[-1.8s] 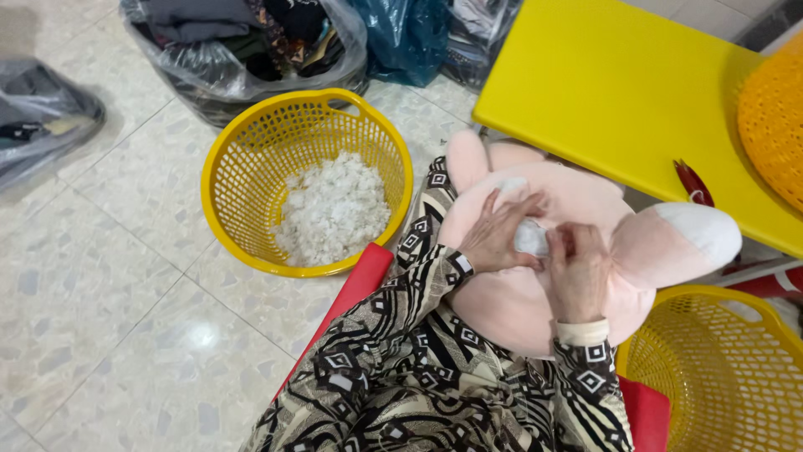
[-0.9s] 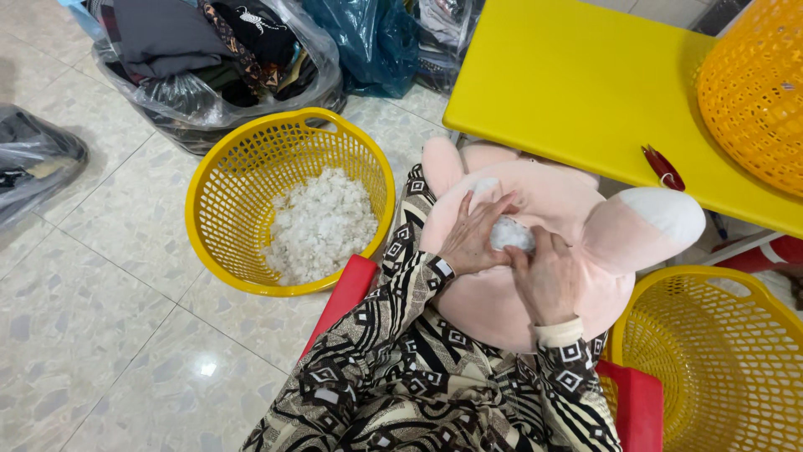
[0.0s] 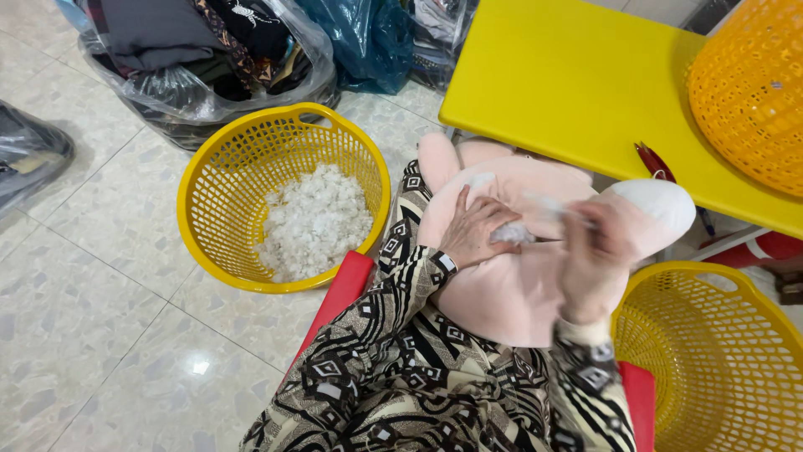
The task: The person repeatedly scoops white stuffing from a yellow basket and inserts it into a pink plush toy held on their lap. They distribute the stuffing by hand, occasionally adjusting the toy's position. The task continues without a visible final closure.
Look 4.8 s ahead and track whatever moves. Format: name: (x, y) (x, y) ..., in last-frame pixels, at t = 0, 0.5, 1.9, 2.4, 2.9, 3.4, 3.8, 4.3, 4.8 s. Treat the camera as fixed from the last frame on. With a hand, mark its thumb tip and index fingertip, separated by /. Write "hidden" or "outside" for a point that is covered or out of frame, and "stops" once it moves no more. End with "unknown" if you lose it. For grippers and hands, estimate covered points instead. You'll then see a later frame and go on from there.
white stuffing tuft: (514, 232) (506, 227) (512, 231) (512, 220) (514, 216) (498, 217) (500, 228) (502, 225) (506, 222)
left hand: (516, 249)/(514, 219) (515, 255)/(516, 204) (510, 240)/(506, 225) (510, 242)/(509, 212) (500, 228)/(503, 214) (486, 210)/(487, 205) (492, 223)/(497, 219) (349, 171)/(343, 171) (486, 226)/(490, 184)
right hand: (570, 215)/(573, 208) (394, 214)/(379, 184) (558, 231)/(559, 232) (440, 206)/(438, 199) (506, 224)/(537, 184) (487, 233)/(506, 212) (488, 231)/(495, 218) (494, 235)/(510, 214) (519, 236)/(529, 223)

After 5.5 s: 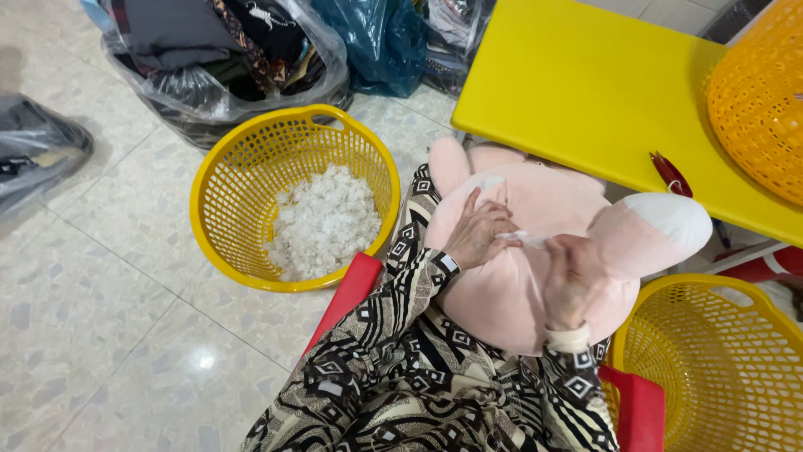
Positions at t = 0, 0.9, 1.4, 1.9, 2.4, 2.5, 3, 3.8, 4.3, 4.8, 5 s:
white stuffing tuft: (524, 239) (506, 234) (507, 240) (512, 235) (507, 236) (507, 236) (505, 238) (500, 234) (506, 240) (523, 244) (515, 235)
left hand: (516, 243)/(512, 234) (510, 254)/(508, 207) (512, 252)/(512, 235) (512, 248)/(511, 228) (514, 255)/(512, 211) (512, 247)/(509, 207) (514, 247)/(508, 234) (516, 252)/(507, 201) (501, 243)/(499, 233) (511, 238)/(517, 234) (504, 220)/(502, 217)
right hand: (560, 241)/(560, 241) (519, 228)/(529, 208) (523, 241)/(525, 240) (540, 230)/(541, 221) (383, 240)/(368, 207) (465, 227)/(463, 205) (519, 238)/(516, 232) (385, 228)/(366, 190) (489, 267)/(520, 209) (500, 246)/(563, 202) (502, 245)/(560, 204)

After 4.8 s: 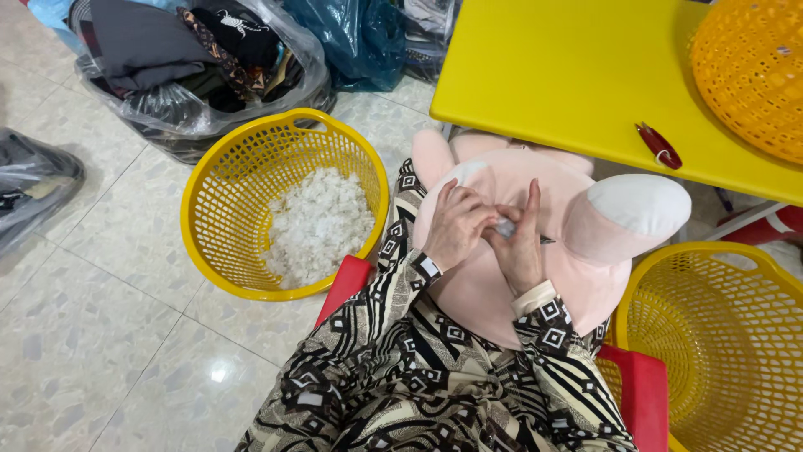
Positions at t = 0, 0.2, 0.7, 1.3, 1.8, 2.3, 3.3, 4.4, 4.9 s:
white stuffing tuft: (504, 226) (495, 218) (499, 220) (501, 230) (496, 225) (498, 220) (500, 232) (481, 224) (490, 232)
left hand: (489, 221)/(494, 216) (479, 204)/(477, 201) (331, 227)/(315, 207) (485, 225)/(491, 215) (319, 187)/(304, 177) (450, 199)/(445, 166) (499, 238)/(502, 222) (497, 247)/(480, 184) (494, 239)/(500, 223)
right hand: (481, 230)/(539, 180) (484, 229)/(536, 182) (483, 234)/(531, 181) (481, 233)/(540, 189) (483, 233)/(531, 186) (521, 226)/(525, 226) (542, 227)/(541, 229) (483, 233)/(489, 228) (504, 229)/(504, 228)

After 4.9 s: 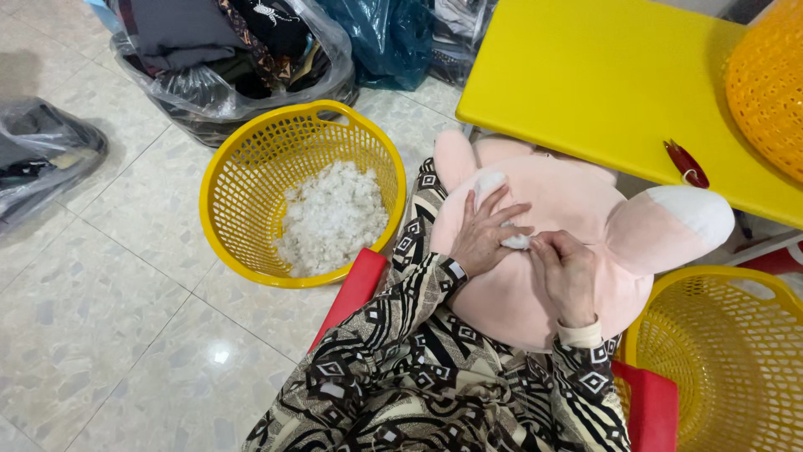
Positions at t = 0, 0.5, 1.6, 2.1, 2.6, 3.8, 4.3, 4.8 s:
white stuffing tuft: (517, 240) (386, 204) (512, 231) (520, 230) (509, 227) (567, 225) (510, 221) (506, 225)
left hand: (522, 248)/(530, 233) (526, 252)/(524, 212) (520, 244)/(524, 219) (519, 238)/(520, 221) (523, 244)/(489, 192) (525, 241)/(519, 225) (524, 247)/(508, 184) (508, 236)/(500, 179)
right hand: (536, 239)/(536, 238) (409, 210)/(409, 195) (521, 229)/(522, 228) (523, 226)/(521, 224) (398, 229)/(376, 199) (554, 225)/(550, 220) (400, 217)/(392, 190) (509, 234)/(508, 217)

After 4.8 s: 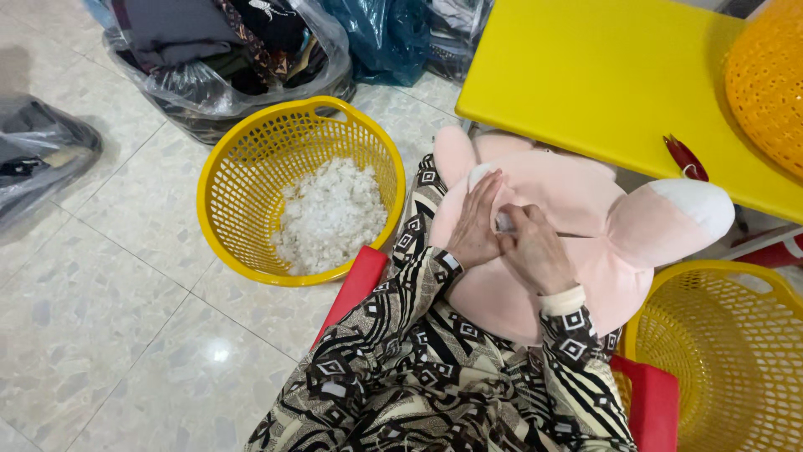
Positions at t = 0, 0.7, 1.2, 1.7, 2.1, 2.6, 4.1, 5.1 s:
white stuffing tuft: (504, 221) (518, 224) (538, 221) (516, 223) (503, 217) (528, 224) (516, 227) (389, 194)
left hand: (506, 232)/(498, 175) (518, 238)/(522, 214) (522, 231)/(516, 227) (528, 243)/(518, 194) (505, 232)/(489, 171) (517, 233)/(517, 221) (524, 246)/(521, 224) (527, 243)/(523, 214)
right hand: (508, 230)/(506, 214) (518, 228)/(526, 220) (551, 220)/(553, 216) (379, 218)/(375, 181) (495, 221)/(498, 200) (532, 223)/(534, 215) (529, 228)/(530, 226) (400, 197)/(400, 187)

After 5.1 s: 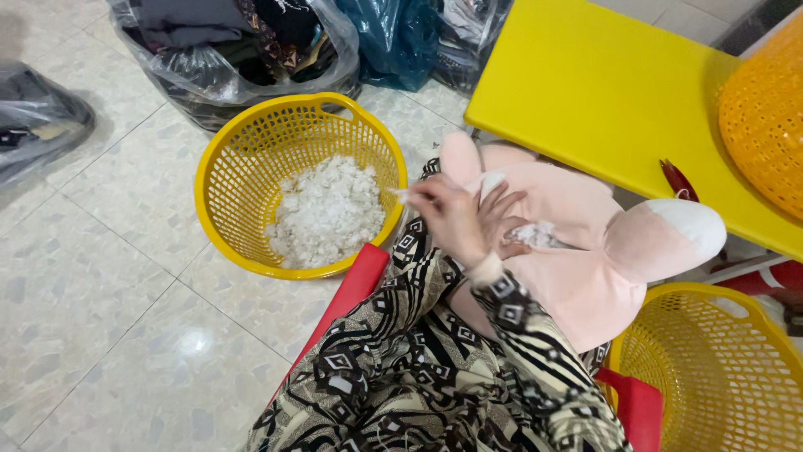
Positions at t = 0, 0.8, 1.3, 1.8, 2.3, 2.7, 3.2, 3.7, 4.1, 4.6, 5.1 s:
white stuffing tuft: (400, 195) (522, 236) (557, 221) (521, 233) (515, 234) (526, 236) (528, 230) (526, 233) (541, 234) (541, 233) (536, 227)
left hand: (531, 253)/(528, 225) (534, 263)/(533, 215) (536, 250)/(531, 239) (535, 260)/(529, 201) (524, 253)/(515, 183) (535, 259)/(532, 227) (536, 260)/(529, 208) (529, 244)/(527, 185) (534, 242)/(526, 190) (531, 245)/(534, 198) (532, 221)/(531, 215)
right hand: (413, 199)/(413, 189) (533, 235)/(534, 230) (563, 222)/(562, 217) (396, 212)/(397, 180) (519, 236)/(520, 226) (543, 232)/(543, 227) (544, 236)/(544, 230) (535, 235)/(538, 229) (553, 221)/(554, 216) (469, 215)/(488, 181) (518, 234)/(552, 200)

